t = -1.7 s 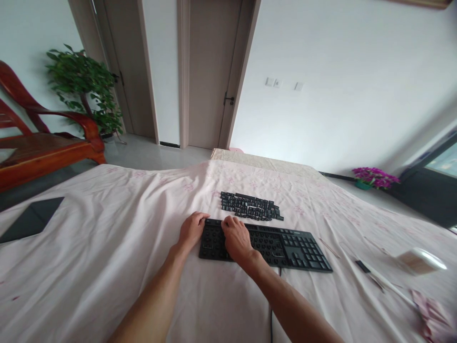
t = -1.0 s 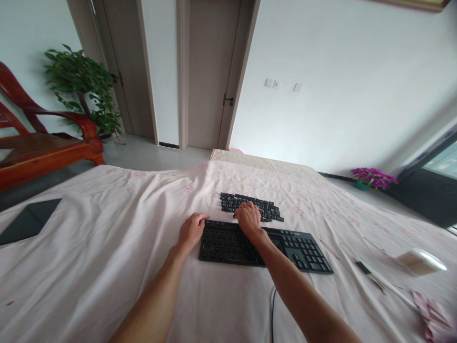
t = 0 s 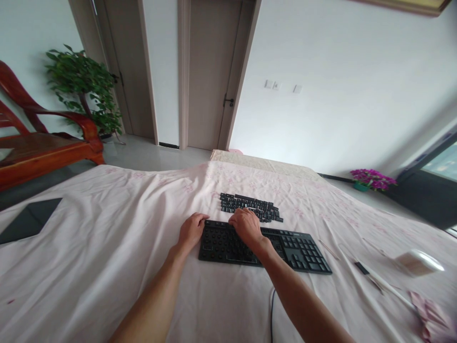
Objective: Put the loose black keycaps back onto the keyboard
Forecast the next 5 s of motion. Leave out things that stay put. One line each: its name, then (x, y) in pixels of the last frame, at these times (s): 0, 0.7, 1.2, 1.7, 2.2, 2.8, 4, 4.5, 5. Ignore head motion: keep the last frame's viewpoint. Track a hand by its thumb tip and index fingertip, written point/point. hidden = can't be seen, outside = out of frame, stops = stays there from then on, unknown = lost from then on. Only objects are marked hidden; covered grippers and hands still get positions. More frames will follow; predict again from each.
right hand: (231, 220)/(231, 225) (230, 225)/(227, 225) (231, 225)/(226, 226) (231, 224)/(227, 225) (230, 221)/(228, 225) (231, 223)/(229, 229) (229, 230)/(229, 232) stops

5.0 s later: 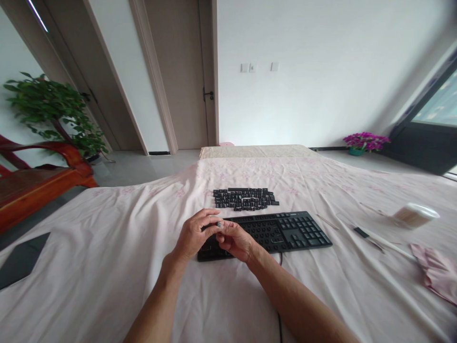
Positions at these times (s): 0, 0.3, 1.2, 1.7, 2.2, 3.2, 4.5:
left hand: (219, 226)/(223, 221) (218, 226)/(222, 220) (218, 225)/(223, 220) (215, 222)/(218, 218) (217, 221)/(217, 218) (219, 219)/(222, 214) (215, 219)/(212, 216)
right hand: (220, 226)/(220, 228) (222, 226)/(219, 227) (220, 226)/(219, 231) (218, 224)/(219, 222) (221, 221)/(222, 220) (224, 222)/(223, 216) (220, 220)/(215, 216)

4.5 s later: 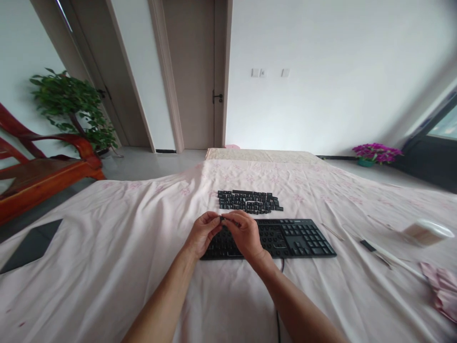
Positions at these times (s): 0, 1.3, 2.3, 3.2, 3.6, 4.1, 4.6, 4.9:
small black keycap: hidden hidden (237, 212) (238, 211) (234, 215) (234, 213) (231, 222) (231, 223)
left hand: (220, 219)/(217, 216) (202, 221)/(206, 218) stops
right hand: (225, 220)/(221, 216) (227, 220)/(225, 222) (229, 227)/(225, 224) (239, 210)/(239, 213) (236, 213)/(236, 215) (235, 212)/(235, 215) (232, 220)/(231, 223) (231, 220)/(233, 226)

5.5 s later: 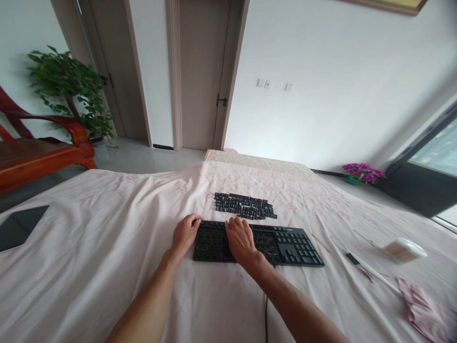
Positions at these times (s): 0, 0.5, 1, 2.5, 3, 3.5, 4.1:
right hand: (232, 230)/(227, 227) (229, 224)/(228, 226) (230, 229)/(227, 229) (229, 223)/(227, 226) (231, 225)/(229, 228) (231, 221)/(228, 224) (229, 222)/(227, 226)

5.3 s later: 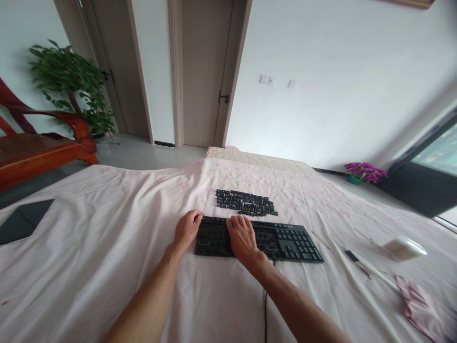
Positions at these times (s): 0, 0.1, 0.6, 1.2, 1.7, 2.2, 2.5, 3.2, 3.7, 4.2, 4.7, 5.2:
small black keycap: (240, 212) (240, 212) (240, 211) (236, 213) (235, 212) (236, 220) stops
right hand: (234, 231)/(227, 220) (235, 231)/(226, 220) (242, 209)/(241, 213) (237, 212)/(237, 216) (239, 212)/(237, 215) (237, 217)/(236, 219) (237, 220)/(235, 222) (241, 229)/(235, 223) (241, 225)/(234, 221) (238, 219)/(235, 222) (237, 220)/(235, 222) (237, 224)/(236, 226)

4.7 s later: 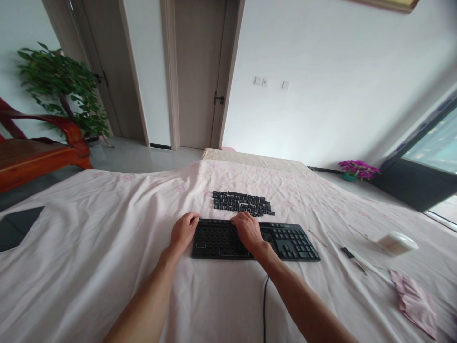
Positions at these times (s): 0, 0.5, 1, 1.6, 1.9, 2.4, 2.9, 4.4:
small black keycap: hidden hidden (240, 213) (240, 213) (238, 214) (236, 215) (236, 220) (239, 225)
right hand: (234, 221)/(232, 224) (234, 225)/(233, 227) (238, 233)/(229, 223) (242, 209)/(243, 214) (239, 211)/(239, 215) (238, 213)/(237, 216) (239, 218)/(237, 221) (241, 230)/(236, 225)

